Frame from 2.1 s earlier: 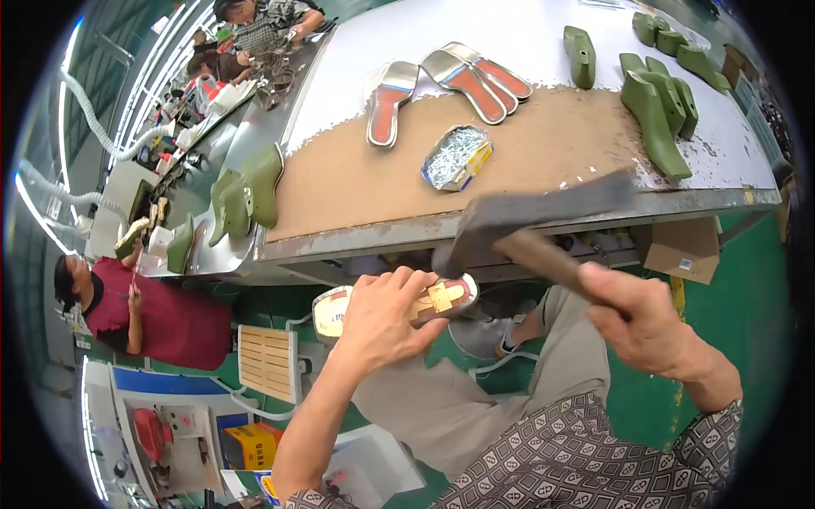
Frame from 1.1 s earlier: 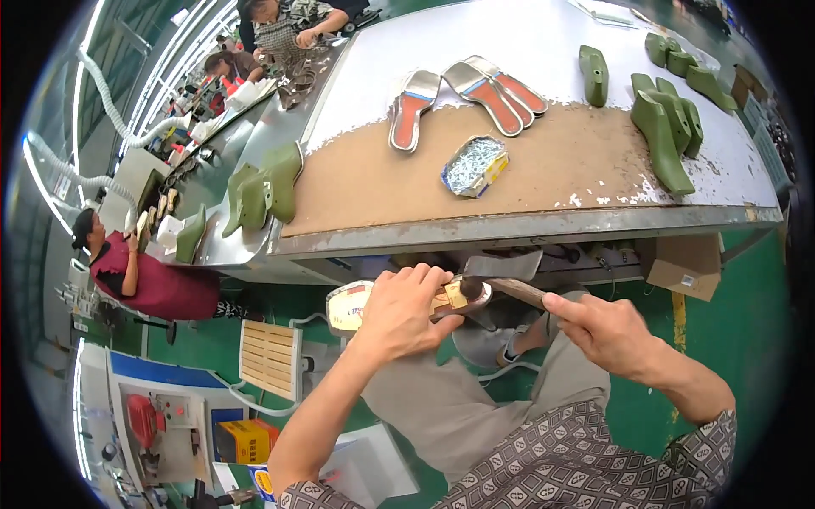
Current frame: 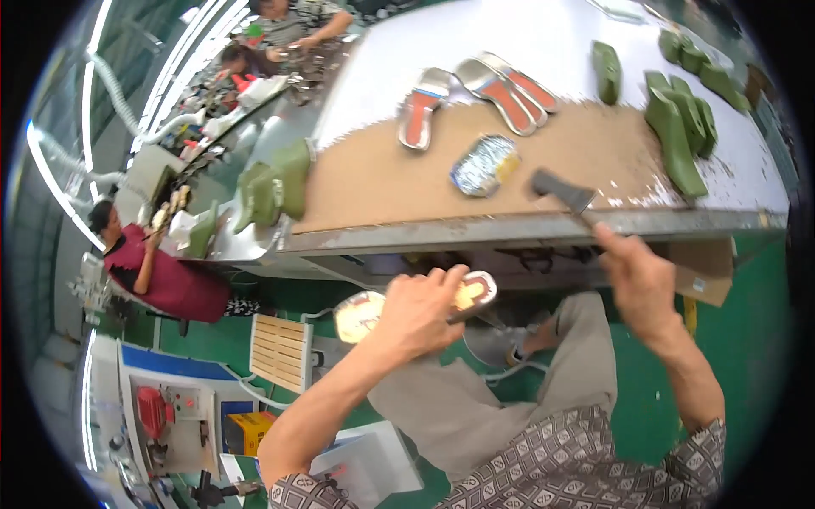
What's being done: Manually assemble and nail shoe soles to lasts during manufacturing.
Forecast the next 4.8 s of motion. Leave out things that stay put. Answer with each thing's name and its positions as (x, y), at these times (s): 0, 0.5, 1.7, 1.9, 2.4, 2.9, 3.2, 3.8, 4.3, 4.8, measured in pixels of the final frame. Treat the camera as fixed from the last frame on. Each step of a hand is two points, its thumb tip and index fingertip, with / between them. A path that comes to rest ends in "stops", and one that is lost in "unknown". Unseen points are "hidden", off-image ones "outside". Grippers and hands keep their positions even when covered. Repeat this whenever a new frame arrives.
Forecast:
wooden-handled hammer: (579, 210) (625, 155) (634, 157) (633, 153) (631, 166) stops
green shoe last with attached insole: (415, 304) (333, 181) (320, 173) stops
green shoe last: (674, 143) (674, 143) (674, 143) (674, 143) (671, 115) (520, 286) (433, 246) (418, 314) stops
silver and orange insole: (423, 108) (423, 108) (385, 58) (392, 58) (419, 152) (408, 168) (402, 177) (415, 287) (420, 287) (422, 290)
left hand: (457, 322)/(460, 263) (331, 200)/(306, 208) (399, 107)/(393, 109) (395, 103)/(397, 101) (428, 211)/(430, 185) (478, 238)/(548, 258) (394, 232)/(457, 212) (349, 295)/(349, 279) (491, 170)/(490, 166) (477, 161)/(480, 154)
right hand: (614, 260)/(601, 228) (654, 214)/(645, 196) (641, 220)/(634, 194) (645, 213)/(647, 184) (674, 148)/(685, 112) (549, 279)/(509, 273) (494, 297)/(484, 258) (483, 305)/(461, 282) (481, 311)/(457, 286) (478, 319)/(458, 287)

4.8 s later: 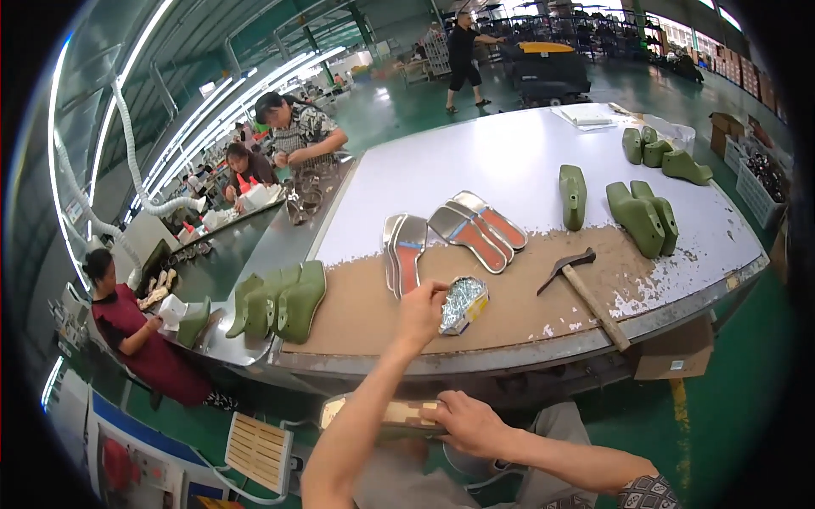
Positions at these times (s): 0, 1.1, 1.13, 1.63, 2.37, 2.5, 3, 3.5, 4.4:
wooden-handled hammer: (579, 286) (516, 355) (509, 361) (511, 352) (575, 305) (502, 370) (476, 379) (506, 388) (489, 368)
left hand: (443, 299)/(446, 292) (434, 408)/(435, 403) (434, 408)/(434, 404) (435, 428)/(426, 392) (441, 428)/(429, 397) (446, 426)/(430, 396) (446, 424)/(426, 398) (443, 427)/(424, 398) (441, 431)/(421, 375)
right hand: (445, 434)/(425, 409) (567, 381)/(555, 349) (557, 395)/(541, 364) (548, 397)/(542, 365) (593, 397)/(598, 335) (559, 417)/(544, 377) (538, 412)/(516, 378) (538, 431)/(522, 405) (524, 400)/(511, 373)

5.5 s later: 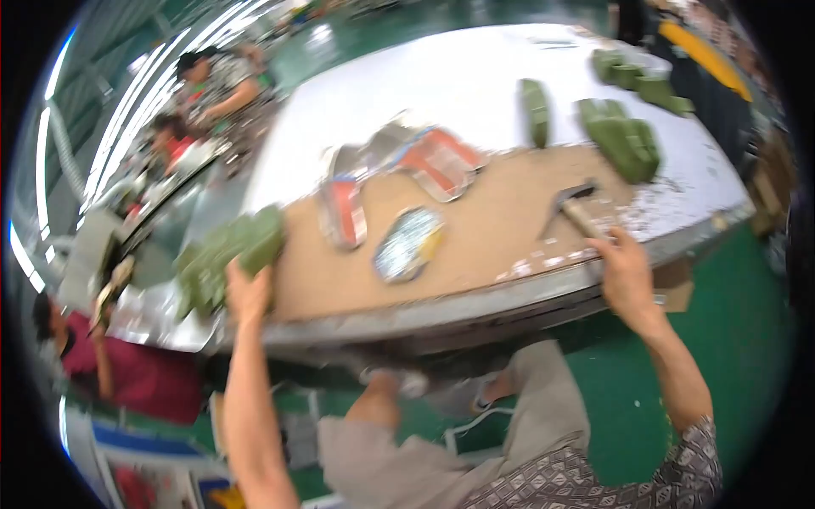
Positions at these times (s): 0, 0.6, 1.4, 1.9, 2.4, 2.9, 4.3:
green shoe last: (535, 112) (536, 96) (518, 132) (320, 345) (343, 397) (354, 390) (346, 408)
silver and orange insole: (423, 163) (423, 163) (330, 181) (353, 300) (338, 390) (353, 400) (350, 397)
left hand: (267, 265)/(238, 251) (394, 246)/(378, 225) (383, 189)/(352, 169) (282, 327)/(333, 272) (270, 391)/(265, 369) (275, 403)/(275, 380) (371, 363)/(370, 353)
right hand: (616, 260)/(602, 237) (540, 125)/(558, 106) (550, 167)/(531, 171) (411, 373)/(402, 312) (421, 386)/(394, 376) (415, 404)/(397, 393) (427, 396)/(400, 385)

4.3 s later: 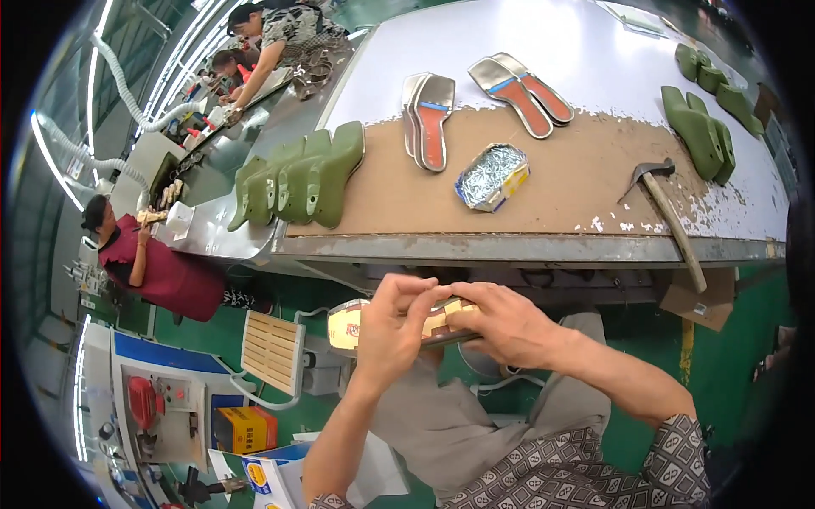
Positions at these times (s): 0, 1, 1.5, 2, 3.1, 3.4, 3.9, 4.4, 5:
wooden-handled hammer: (662, 206) (548, 276) (568, 275) (509, 297) (533, 303) (554, 277) (500, 314) (664, 190) (671, 191)
green shoe last: (407, 327) (409, 332) (409, 329) (411, 327) (408, 331) (407, 334) (411, 331) (338, 184) hidden
left hand: (433, 290)/(433, 281) (466, 313)/(462, 305) (452, 347)/(442, 301) (457, 343)/(439, 303) (456, 345)/(434, 304) (455, 345)/(432, 295) (460, 341)/(437, 273) (336, 209)/(305, 208) (418, 218)/(375, 186)
right hand: (477, 338)/(455, 319) (593, 345)/(570, 303) (598, 352)/(598, 301) (571, 354)/(548, 316) (554, 370)/(560, 322) (577, 352)/(584, 300) (552, 356)/(536, 319) (669, 247)/(670, 219) (536, 119)/(544, 131)

